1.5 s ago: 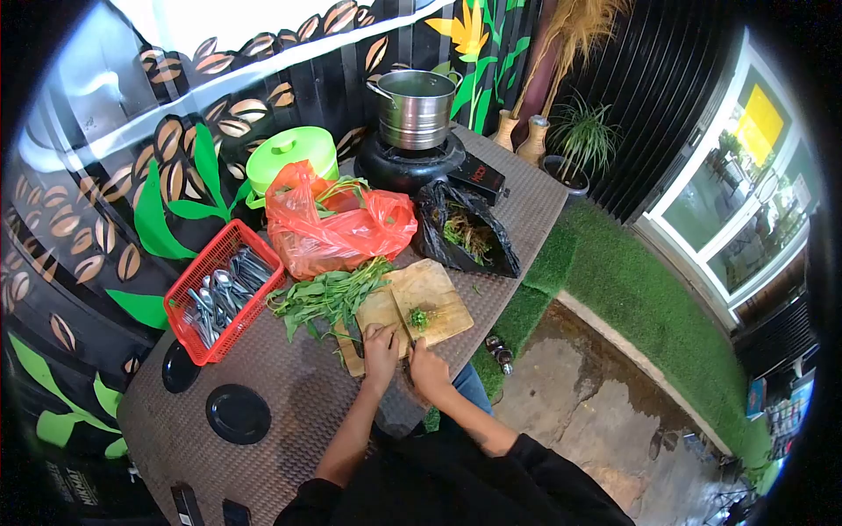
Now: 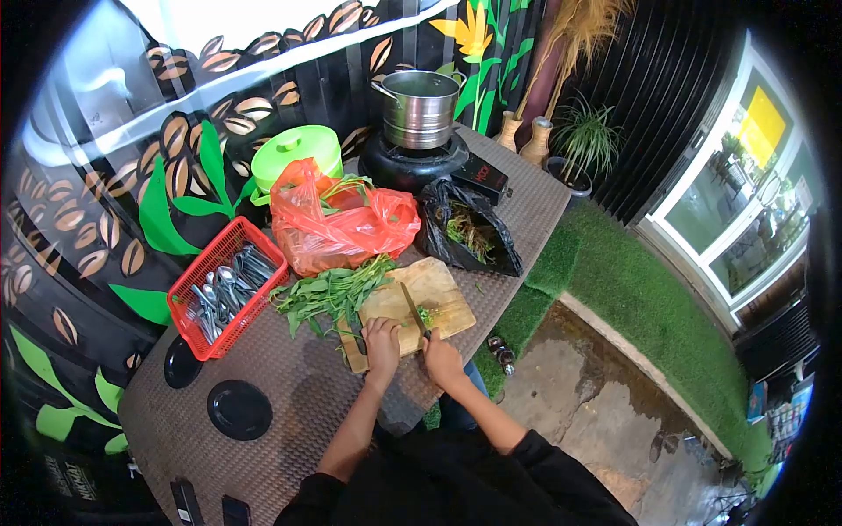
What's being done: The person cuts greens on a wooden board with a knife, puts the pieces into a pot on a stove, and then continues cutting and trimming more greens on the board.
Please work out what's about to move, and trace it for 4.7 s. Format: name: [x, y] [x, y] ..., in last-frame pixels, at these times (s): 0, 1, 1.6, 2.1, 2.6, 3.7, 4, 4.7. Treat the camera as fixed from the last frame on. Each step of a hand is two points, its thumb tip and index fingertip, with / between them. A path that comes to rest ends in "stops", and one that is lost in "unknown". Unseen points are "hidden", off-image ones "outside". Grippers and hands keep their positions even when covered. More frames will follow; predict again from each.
black-handled kitchen knife: [418, 320] [417, 324] [416, 322] [411, 322] [410, 324] [406, 318] [404, 317] [448, 312]
left hand: [396, 325]/[397, 322] [407, 323]/[405, 320] [406, 325]/[404, 319] [404, 323]/[400, 313] [404, 324]/[400, 319] [401, 326]/[389, 310] [403, 325]/[389, 310] [412, 316]/[409, 306]
right hand: [424, 337]/[435, 337] [418, 340]/[430, 338] [417, 337]/[429, 337] [416, 346]/[428, 348] [411, 340]/[424, 339] [410, 338]/[421, 338] [409, 337]/[420, 337] [456, 326]/[462, 328]

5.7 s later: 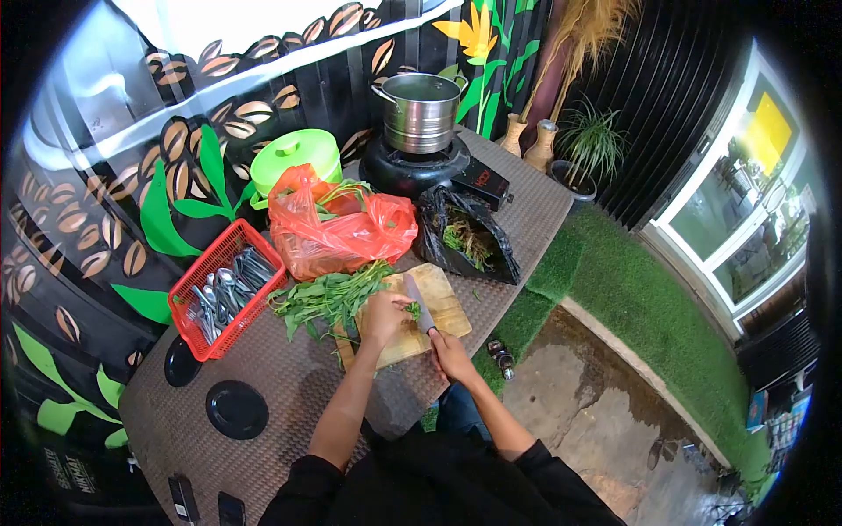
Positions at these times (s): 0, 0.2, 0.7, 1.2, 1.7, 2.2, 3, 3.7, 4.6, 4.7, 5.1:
black-handled kitchen knife: [424, 313] [438, 283] [459, 82] [449, 76] [445, 76] [446, 77] [446, 94] [422, 302] [442, 344] [445, 343] [436, 327]
small bunch of chopped green stems: [413, 310] [426, 276] [442, 82] [435, 89] hidden hidden hidden hidden hidden hidden hidden
short thin green stem: hidden hidden hidden hidden hidden hidden hidden [341, 325] [408, 327] stops
left hand: [409, 313]/[412, 298] [422, 280]/[422, 262] [437, 87]/[436, 74] [420, 75]/[423, 74] [423, 82]/[427, 75] [434, 81]/[437, 78] [415, 111]/[415, 106] [347, 323]/[348, 315] [394, 334]/[396, 330] [399, 329]/[400, 323] [420, 320]/[418, 316]
right hand: [432, 327]/[433, 345] [447, 292]/[449, 314] [464, 84]/[468, 104] [450, 75]/[459, 89] [446, 75]/[456, 88] [446, 75]/[454, 88] [465, 114]/[472, 109] [427, 315]/[439, 315] [450, 360]/[461, 360] [453, 360]/[462, 363] [442, 351]/[452, 354]

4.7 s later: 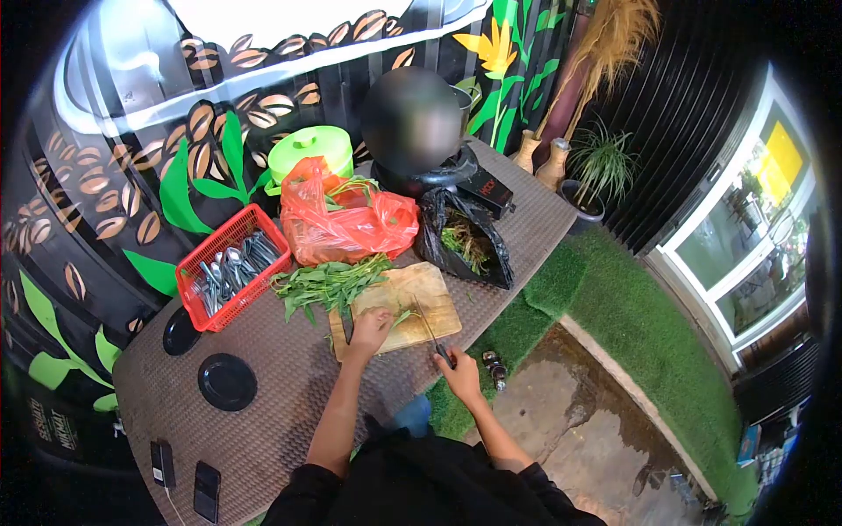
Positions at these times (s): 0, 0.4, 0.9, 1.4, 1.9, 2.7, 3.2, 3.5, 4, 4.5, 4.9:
black-handled kitchen knife: [433, 335] [426, 320] [420, 316] [420, 308] [418, 312] [414, 314] [412, 308] [412, 307] [409, 311] stops
left hand: [391, 319]/[392, 314] [412, 313]/[411, 309] [410, 313]/[409, 309] [410, 315]/[409, 311] [410, 316]/[410, 310] [406, 311]/[405, 302] [405, 314]/[401, 306] [405, 315]/[403, 314] [402, 314]/[399, 302] stops
right hand: [438, 352]/[447, 357] [430, 344]/[440, 348] [422, 334]/[433, 336] [421, 327]/[431, 325] [419, 327]/[430, 328] [415, 331]/[426, 332] [412, 327]/[422, 328] [413, 324]/[424, 324] [412, 330]/[424, 327] [408, 329]/[419, 328] [408, 327]/[417, 330]

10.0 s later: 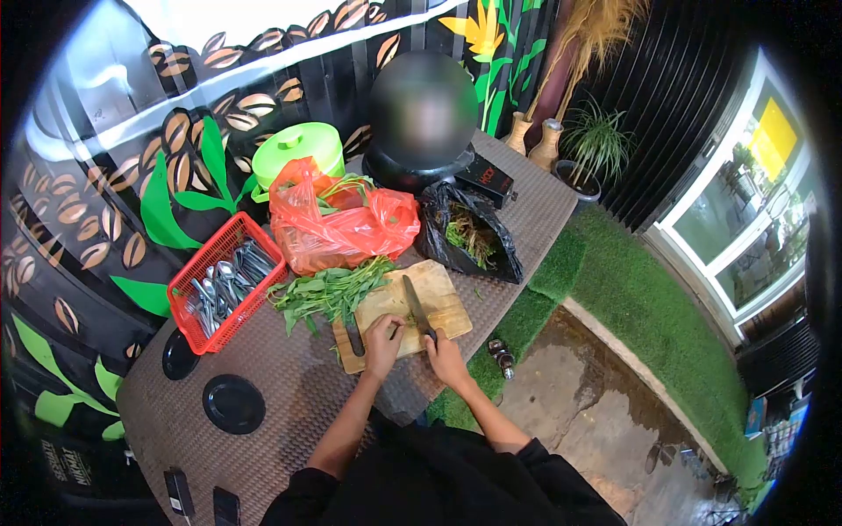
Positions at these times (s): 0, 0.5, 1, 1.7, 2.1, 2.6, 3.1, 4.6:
black-handled kitchen knife: [421, 317] [448, 316] [420, 321] [424, 312] [436, 249] [468, 88] [451, 70] [455, 69]
short thin green stem: [417, 317] [415, 318] [410, 321] [413, 313] [424, 250] [455, 86] [440, 69] [453, 74]
left hand: [402, 323]/[399, 320] [388, 323]/[386, 314] [409, 327]/[407, 309] [411, 312]/[411, 301] [422, 252]/[423, 239] [451, 88]/[452, 80] [434, 68]/[435, 64] [451, 77]/[452, 72]
right hand: [427, 333]/[435, 332] [451, 333]/[458, 334] [426, 337]/[433, 336] [432, 324]/[433, 341] [444, 265]/[443, 286] [476, 95]/[474, 113] [457, 73]/[461, 86] [462, 73]/[463, 85]

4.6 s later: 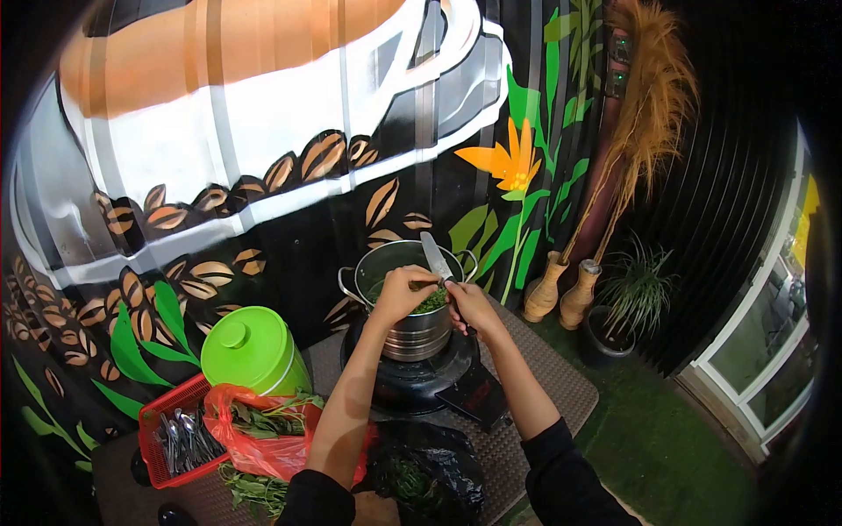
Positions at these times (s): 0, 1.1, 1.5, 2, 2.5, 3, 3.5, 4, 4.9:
black-handled kitchen knife: [441, 270] [443, 269] [444, 273] [382, 449] outside outside outside outside outside
long leafy green sprig: hidden hidden hidden hidden [294, 500] [301, 493] outside outside outside
left hand: [433, 284]/[436, 275] [425, 287]/[425, 279] [406, 282]/[409, 261] [323, 477]/[325, 467] [296, 498]/[297, 492] [296, 492]/[298, 488] [260, 524]/[261, 514] [270, 520]/[272, 505] outside
right hand: [450, 279]/[450, 298] [448, 278]/[450, 298] [449, 288]/[453, 307] [399, 475]/[396, 486] outside outside outside outside outside

